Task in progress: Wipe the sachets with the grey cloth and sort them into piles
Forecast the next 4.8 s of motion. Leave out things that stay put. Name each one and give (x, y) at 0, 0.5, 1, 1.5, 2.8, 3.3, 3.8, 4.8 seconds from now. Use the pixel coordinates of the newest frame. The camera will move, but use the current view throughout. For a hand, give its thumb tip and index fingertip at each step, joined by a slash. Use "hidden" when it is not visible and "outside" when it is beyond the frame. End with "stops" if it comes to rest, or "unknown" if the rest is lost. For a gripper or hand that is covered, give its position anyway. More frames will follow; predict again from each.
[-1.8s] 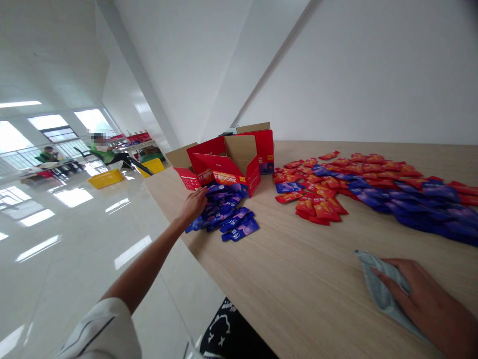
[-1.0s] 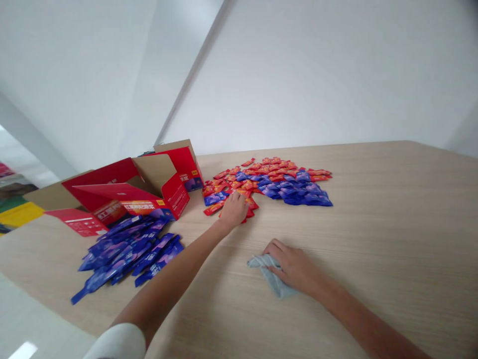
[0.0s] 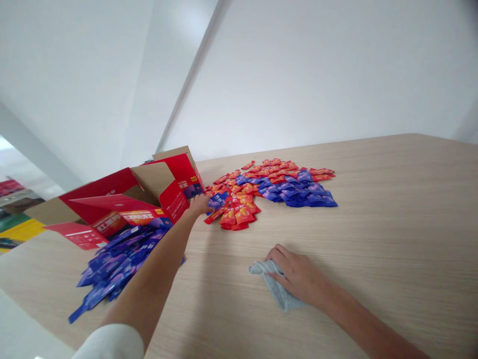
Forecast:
grey cloth: (275, 282) (281, 272) (287, 263) (284, 257) (268, 287) (269, 285) (272, 281) (273, 282)
blue sachet: (217, 201) (218, 214) (261, 321) (260, 328) (256, 327) (256, 324) (255, 324) (253, 320)
left hand: (212, 206)/(210, 201) (210, 223)/(209, 224) outside/(262, 336) outside outside outside outside outside
right hand: (270, 272)/(267, 264) (275, 262)/(275, 255) (282, 253)/(282, 248) (282, 247)/(282, 241) (272, 283)/(265, 269) (272, 281)/(265, 268) (273, 276)/(269, 264) (277, 280)/(272, 269)

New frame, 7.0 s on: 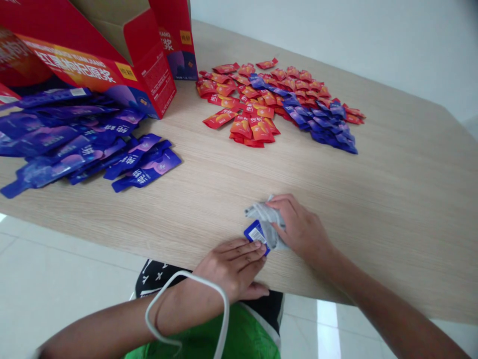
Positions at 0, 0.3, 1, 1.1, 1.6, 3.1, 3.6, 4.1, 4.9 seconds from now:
grey cloth: (267, 220) (287, 201) (286, 204) (265, 227) (308, 186) (307, 192) (306, 194) (304, 194) (309, 200)
blue sachet: (259, 234) (269, 228) (268, 228) (252, 234) (271, 230) (9, 85) (23, 101) hidden hidden
left hand: (273, 296)/(268, 264) (272, 294)/(268, 262) (272, 293)/(269, 262) (273, 294)/(266, 265) (275, 287)/(267, 264) (42, 106)/(29, 82) (48, 121)/(36, 100) (47, 149)/(50, 137) (321, 278)/(298, 276)
right hand: (273, 220)/(266, 209) (292, 199)/(289, 188) (291, 202)/(287, 191) (277, 222)/(267, 213) (312, 180)/(314, 171) (309, 188)/(307, 180) (307, 187)/(306, 180) (306, 189)/(306, 180) (308, 190)/(305, 185)

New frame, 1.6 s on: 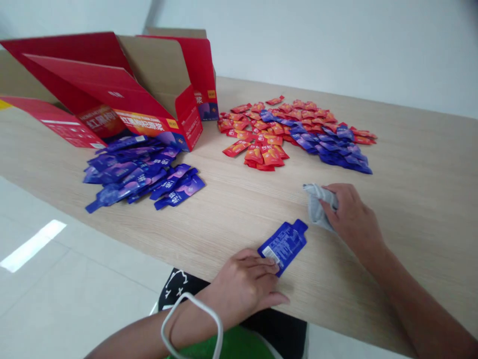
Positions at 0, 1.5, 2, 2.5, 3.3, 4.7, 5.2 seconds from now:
grey cloth: (319, 204) (322, 211) (321, 212) (319, 213) (323, 218) (316, 214) (307, 210)
blue sachet: (284, 246) (109, 138) (112, 146) hidden hidden hidden hidden
left hand: (289, 304)/(281, 280) (123, 149)/(119, 135) (123, 158)/(118, 145) (124, 177)/(126, 169) (333, 295)/(309, 291) (272, 118)/(269, 113) (278, 113)/(275, 107)
right hand: (322, 199)/(324, 190) (323, 207)/(320, 199) (321, 206)/(320, 199) (320, 208)/(320, 199) (321, 209)/(317, 204) (320, 216)/(316, 207) (311, 219)/(308, 206)

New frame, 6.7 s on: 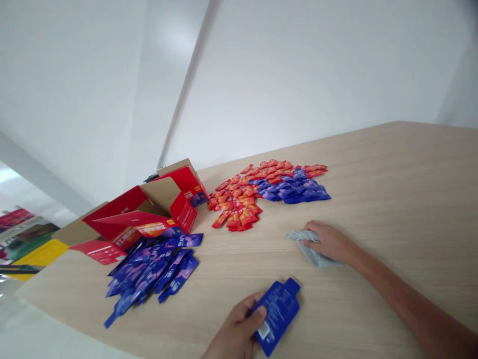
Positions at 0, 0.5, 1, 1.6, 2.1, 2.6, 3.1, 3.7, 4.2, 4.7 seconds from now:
grey cloth: (311, 248) (314, 247) (307, 239) (274, 303) (268, 335) (261, 318) (262, 306) (261, 320) (266, 285) (275, 276)
blue sachet: (275, 314) (280, 311) (281, 309) (277, 321) (280, 285) (280, 280) (277, 298) (281, 279) (279, 317) (279, 305)
left hand: (265, 311)/(276, 297) outside/(284, 324) outside outside/(287, 351) outside/(286, 355) stops
right hand: (303, 241)/(305, 237) (303, 241)/(306, 236) (299, 234)/(304, 228) (275, 299)/(270, 289) (270, 317)/(265, 313) (268, 304)/(261, 300) (272, 294)/(264, 289) (269, 301)/(263, 298) (272, 280)/(265, 273) (281, 268)/(274, 261)

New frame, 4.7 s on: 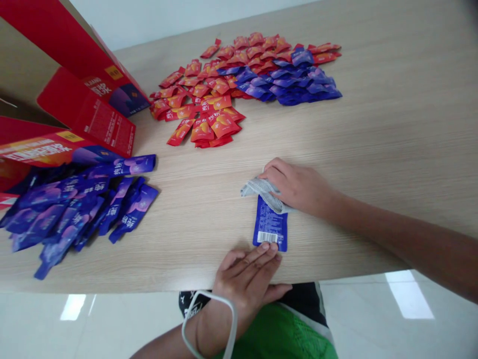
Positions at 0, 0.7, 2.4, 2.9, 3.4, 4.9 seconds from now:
grey cloth: (264, 193) (284, 164) hidden hidden (293, 170) (288, 179)
blue sachet: (271, 220) (273, 222) outside (16, 200) hidden hidden
left hand: (290, 287)/(284, 260) (288, 277)/(284, 262) outside (36, 208)/(19, 196) (12, 228)/(32, 213) (257, 110)/(257, 98)
right hand: (272, 185)/(263, 178) (288, 158)/(282, 147) unknown

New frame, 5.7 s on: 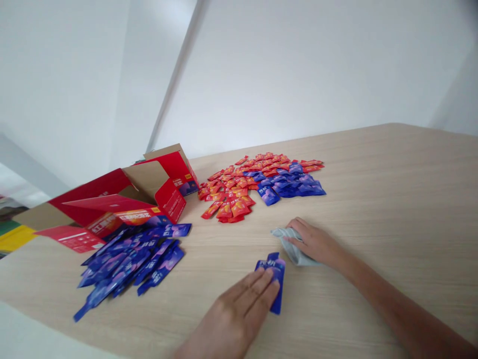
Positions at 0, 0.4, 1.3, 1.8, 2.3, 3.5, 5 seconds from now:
grey cloth: (292, 246) (295, 245) (261, 313) (261, 331) (257, 334) (267, 280) (261, 305)
blue sachet: (270, 282) (263, 310) (260, 326) (259, 286) (263, 286) (262, 311) (262, 321)
left hand: (257, 315)/(285, 289) outside/(269, 326) outside outside/(263, 358) outside outside outside
right hand: (287, 237)/(286, 233) (289, 237)/(288, 233) (262, 298)/(254, 291) (264, 316)/(254, 308) (266, 314)/(252, 309) (265, 274)/(264, 265) (262, 300)/(260, 286)

